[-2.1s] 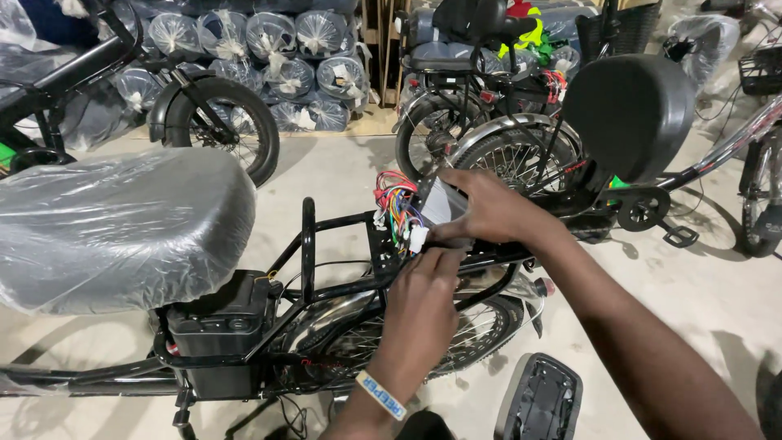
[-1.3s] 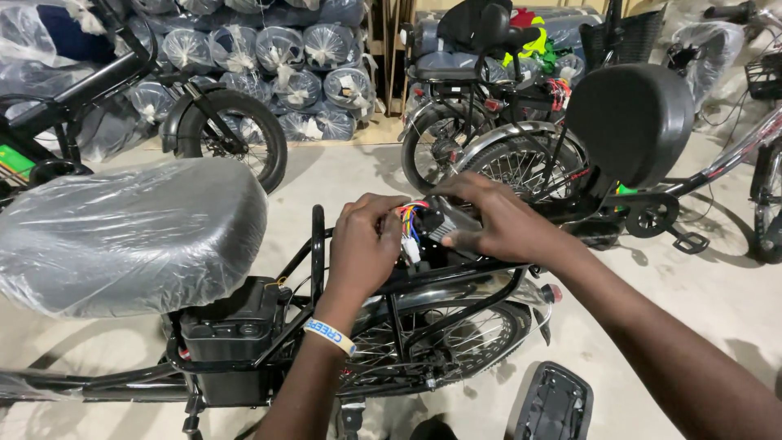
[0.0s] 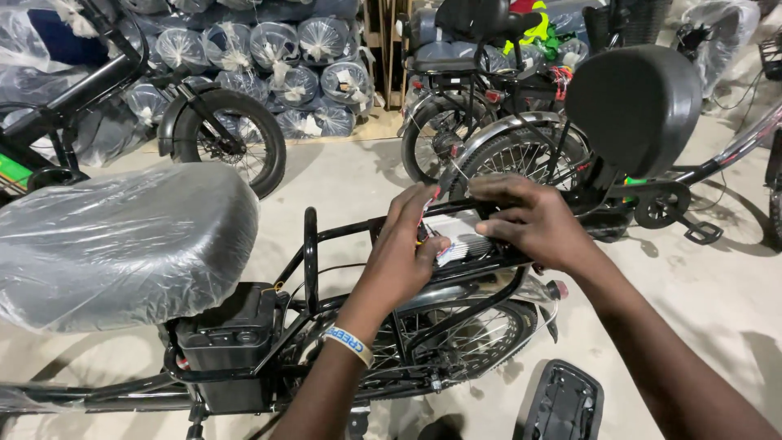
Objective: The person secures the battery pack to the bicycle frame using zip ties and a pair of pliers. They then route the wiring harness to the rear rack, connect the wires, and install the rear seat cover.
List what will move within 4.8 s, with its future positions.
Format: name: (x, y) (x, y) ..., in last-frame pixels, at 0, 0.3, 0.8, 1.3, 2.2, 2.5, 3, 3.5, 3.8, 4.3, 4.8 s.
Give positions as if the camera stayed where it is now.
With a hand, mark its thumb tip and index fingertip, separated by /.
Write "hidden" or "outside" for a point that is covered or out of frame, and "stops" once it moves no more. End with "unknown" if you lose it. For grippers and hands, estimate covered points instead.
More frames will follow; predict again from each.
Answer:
multicoloured wire bundle with connectors: (430, 235) (417, 232) (420, 244) (420, 242) (427, 255) (427, 256) (425, 257) (427, 259) (433, 246) stops
left hand: (448, 238)/(435, 186) (446, 244)/(406, 173) (416, 238)/(422, 226) (417, 245)/(425, 239) (410, 232)/(422, 228) (393, 233)/(406, 223) (385, 238)/(395, 228) (408, 244)/(405, 241) (441, 250)/(411, 223) (437, 251)/(422, 219) (439, 260)/(429, 218)
right hand: (476, 235)/(473, 195) (440, 259)/(433, 238) (442, 260)/(446, 261) (434, 248)/(433, 226) (450, 271)/(467, 278) (453, 286)/(456, 269) (421, 224)/(423, 215) (441, 226)/(430, 228) (448, 228)/(441, 229) (484, 272)/(477, 273) (464, 263)/(456, 255)

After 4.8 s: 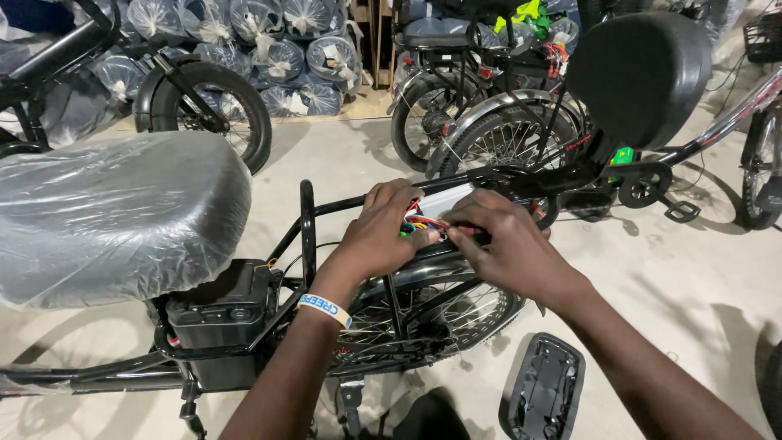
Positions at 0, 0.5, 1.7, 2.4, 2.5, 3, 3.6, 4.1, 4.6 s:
multicoloured wire bundle with connectors: (423, 222) (427, 230) (427, 224) (446, 220) (445, 220) (423, 220) (407, 218) stops
left hand: (430, 234)/(420, 192) (430, 247)/(414, 204) (428, 226)/(421, 190) (432, 217)/(441, 184) (432, 212)/(438, 180) (400, 209)/(409, 178) (365, 206)/(382, 190) (376, 209)/(391, 193) (400, 212)/(405, 195)
right hand: (456, 236)/(448, 228) (442, 267)/(439, 243) (439, 270)/(436, 226) (444, 266)/(473, 197) (443, 263)/(475, 195) (423, 268)/(434, 201) (402, 198)/(395, 189) (425, 205)/(417, 197) (421, 210)/(415, 205)

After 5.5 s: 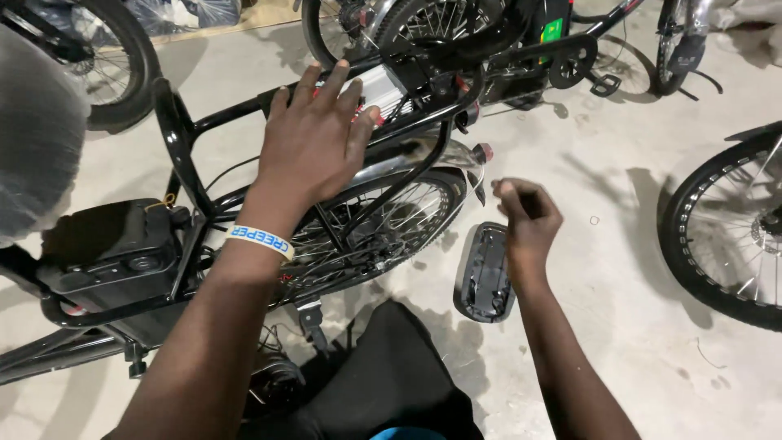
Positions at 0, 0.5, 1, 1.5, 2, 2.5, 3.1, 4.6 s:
multicoloured wire bundle with connectors: (362, 112) (373, 118) (375, 116) (365, 122) (348, 121) (344, 122) (337, 120) (327, 121)
black padded rear seat cushion: (486, 273) (497, 274) (480, 266) (545, 203) (485, 156) hidden hidden hidden
left hand: (371, 116)/(355, 91) (373, 122)/(375, 77) (377, 119)/(371, 87) (373, 123)/(363, 91) (371, 135)/(349, 112) (335, 108)/(345, 100) (326, 88)/(327, 73) (372, 155)/(333, 102)
right hand: (503, 187)/(504, 188) (470, 299)/(518, 322) (480, 295)/(480, 287) (508, 236)/(535, 238) (509, 138)/(514, 125) outside outside outside

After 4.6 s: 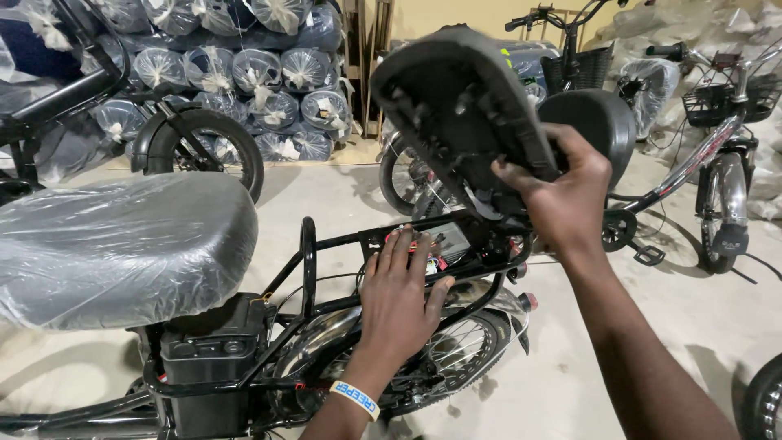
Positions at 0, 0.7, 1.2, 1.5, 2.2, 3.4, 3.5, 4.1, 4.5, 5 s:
multicoloured wire bundle with connectors: (423, 249) (417, 246) (412, 243) (408, 241) (421, 254) (415, 263) (418, 264) (427, 256) (431, 264) hidden
black padded rear seat cushion: (467, 128) (537, 102) (468, 102) (481, 88) (437, 84) (412, 202) (410, 205) (404, 206) (407, 210) (411, 223)
left hand: (451, 279)/(427, 237) (425, 226)/(413, 183) (400, 220)/(373, 179) (415, 220)/(399, 175) (403, 234)/(354, 201) (421, 273)/(365, 235) (427, 276)/(368, 236) (444, 286)/(422, 251) (443, 289)/(423, 256) (436, 285)/(416, 265)
right hand: (502, 174)/(520, 136) (529, 135)/(535, 127) (473, 144)/(514, 133) (535, 86)/(470, 85) (490, 155)/(518, 124) (472, 241)/(464, 182) (468, 243)/(461, 186) (465, 229)/(464, 189) (469, 233)/(469, 190) (469, 278)/(465, 190)

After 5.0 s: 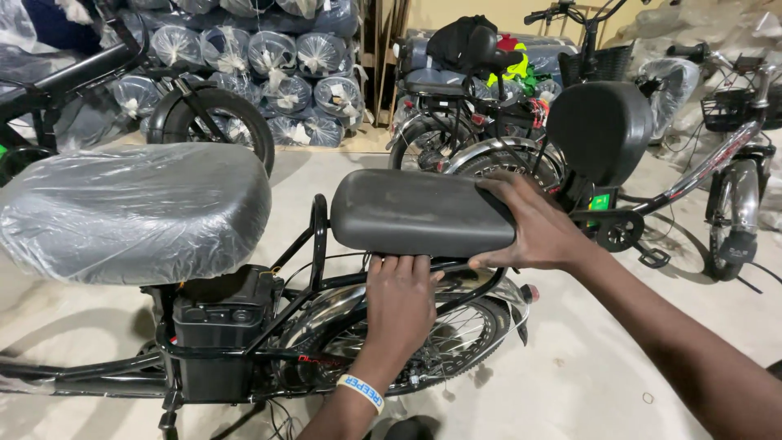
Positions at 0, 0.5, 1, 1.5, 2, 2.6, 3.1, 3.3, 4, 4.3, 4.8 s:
black padded rear seat cushion: (422, 213) (429, 223) (434, 233) (422, 228) (416, 238) (415, 238) (419, 231) (434, 229) (425, 232) (430, 237) (427, 230)
left hand: (442, 274)/(424, 254) (421, 311)/(404, 280) (408, 279)/(378, 232) (400, 270)/(385, 221) (413, 291)/(390, 258) (376, 239)/(362, 231) (407, 213)/(390, 196) (404, 213)/(392, 196) (420, 218)/(399, 197) (423, 222)/(403, 199) (438, 274)/(412, 210)
right hand: (475, 269)/(477, 184) (486, 273)/(478, 188) (494, 281)/(477, 193) (461, 285)/(449, 198) (444, 285)/(431, 206) (448, 252)/(435, 209) (437, 231)/(437, 196) (467, 210)/(462, 188) (474, 199)/(471, 174) (474, 185)/(460, 197) (480, 275)/(479, 197)

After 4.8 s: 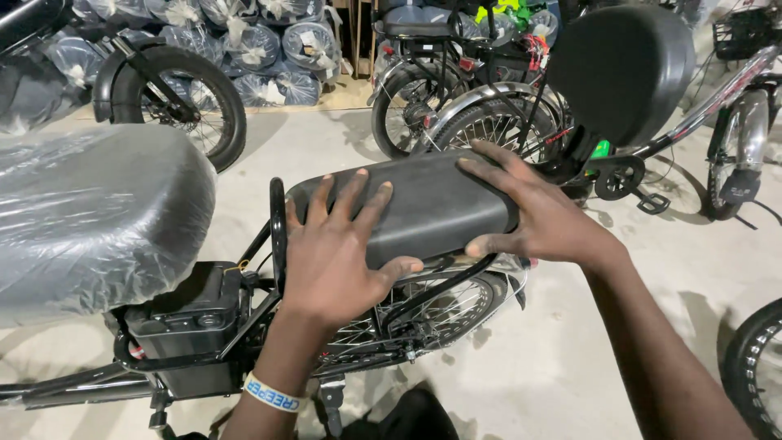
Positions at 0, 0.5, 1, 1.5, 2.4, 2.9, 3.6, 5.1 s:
black padded rear seat cushion: (403, 210) (406, 212) (410, 209) (403, 208) (396, 194) (398, 200) (401, 206) (433, 183)
left hand: (419, 262)/(383, 188) (422, 261)/(404, 191) (413, 273)/(400, 184) (410, 271)/(397, 190) (299, 207)/(302, 201) (318, 211)/(303, 197) (325, 215)/(307, 202) (313, 189)/(314, 191)
right hand: (467, 260)/(462, 165) (467, 153)/(478, 138) (433, 181)/(429, 152) (440, 184)/(436, 153) (410, 255)/(393, 157) (424, 266)/(387, 161) (436, 270)/(390, 165) (438, 231)/(410, 163)

